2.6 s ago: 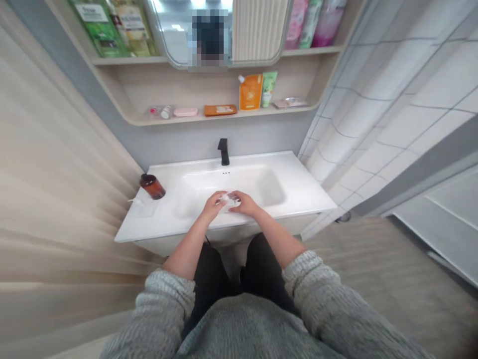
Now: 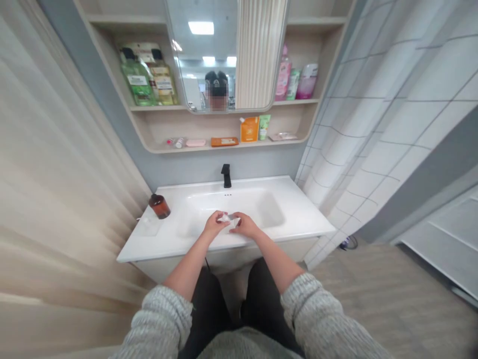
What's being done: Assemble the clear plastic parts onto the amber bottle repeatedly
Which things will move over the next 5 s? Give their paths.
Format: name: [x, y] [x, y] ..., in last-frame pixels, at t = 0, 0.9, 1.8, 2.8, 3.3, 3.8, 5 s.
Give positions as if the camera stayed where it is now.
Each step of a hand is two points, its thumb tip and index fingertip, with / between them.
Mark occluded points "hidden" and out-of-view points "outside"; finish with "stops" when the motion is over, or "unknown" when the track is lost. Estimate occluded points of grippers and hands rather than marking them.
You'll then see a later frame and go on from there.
white pump head with tube: [224, 217] [224, 218] [224, 218] [223, 218] [224, 220] [210, 216] [156, 241]
left hand: [230, 221]/[226, 216] [229, 222]/[227, 217] [229, 222]/[226, 217] [227, 218]/[224, 219] [226, 221]/[227, 219] [208, 210]/[210, 217] [157, 245]/[154, 247]

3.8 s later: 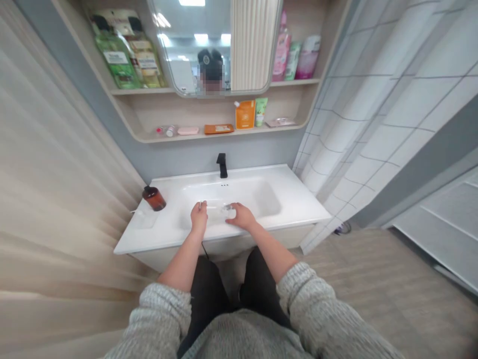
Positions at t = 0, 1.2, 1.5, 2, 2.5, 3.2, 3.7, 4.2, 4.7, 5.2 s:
small clear plastic bottle: [229, 212] [231, 208] [231, 208] [233, 203] [291, 197] stops
white pump head with tube: [205, 207] [151, 234] [149, 233] stops
amber bottle: [155, 198] [155, 198] [155, 198] [155, 198] [155, 198] [155, 198] [156, 201] [202, 197] [223, 214] [224, 216]
black bottle cap: [147, 189] [147, 189] [147, 189] [147, 189] [147, 189] [147, 189] [170, 191] [196, 192] [222, 208] [221, 208]
left hand: [204, 201]/[206, 208] [154, 237]/[150, 239] [153, 235]/[149, 240] [199, 224]/[199, 218] [203, 224]/[201, 218] [197, 221]/[198, 215] [162, 198]/[152, 189] [205, 200]/[199, 188] [227, 214]/[223, 203] [222, 207]/[226, 204]
right hand: [227, 221]/[229, 208] [230, 215]/[234, 204] [229, 215]/[234, 204] [231, 208]/[237, 199] [286, 195]/[297, 193] [236, 218]/[238, 217] [237, 218]/[240, 218] [230, 221]/[233, 206] [219, 227]/[220, 209] [220, 231]/[220, 212]

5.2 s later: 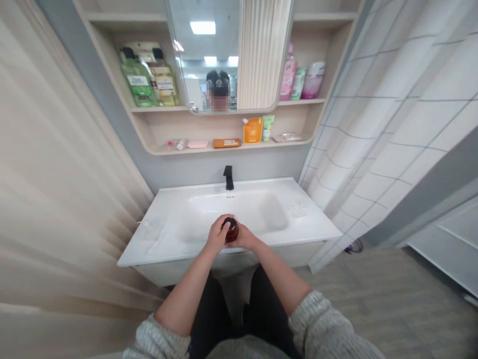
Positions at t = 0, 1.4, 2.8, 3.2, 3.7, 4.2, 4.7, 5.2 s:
black bottle cap: [229, 222] [229, 218] [225, 222] [222, 220] [205, 222] [159, 243] [132, 251] [138, 248]
left hand: [229, 221]/[233, 218] [236, 218]/[236, 219] [227, 225]/[233, 219] [226, 221]/[228, 218] [208, 224]/[210, 219] [163, 245]/[158, 241] [139, 250]/[130, 248] [141, 251]/[135, 247]

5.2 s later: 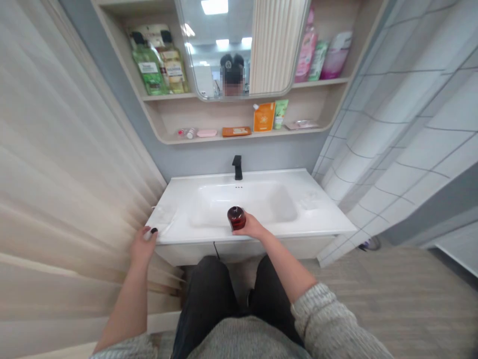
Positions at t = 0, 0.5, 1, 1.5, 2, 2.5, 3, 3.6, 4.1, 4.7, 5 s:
small clear plastic bottle: [308, 202] [308, 202] [308, 202] [308, 202] [312, 198] [245, 207] [241, 211] stops
amber bottle: [237, 218] [237, 217] [234, 213] [224, 209] [227, 211] [224, 208] stops
left hand: [155, 233]/[150, 230] [232, 228]/[227, 208] [239, 219]/[232, 206] [230, 213]/[222, 203] [234, 216]/[226, 205] [231, 213]/[222, 202] [231, 213]/[223, 201] [227, 215]/[225, 202] stops
right hand: [232, 235]/[233, 215] [232, 232]/[234, 213] [232, 230]/[238, 204] [289, 205]/[300, 198] [303, 200]/[319, 194] [242, 216]/[246, 200] [239, 223]/[240, 203] stops

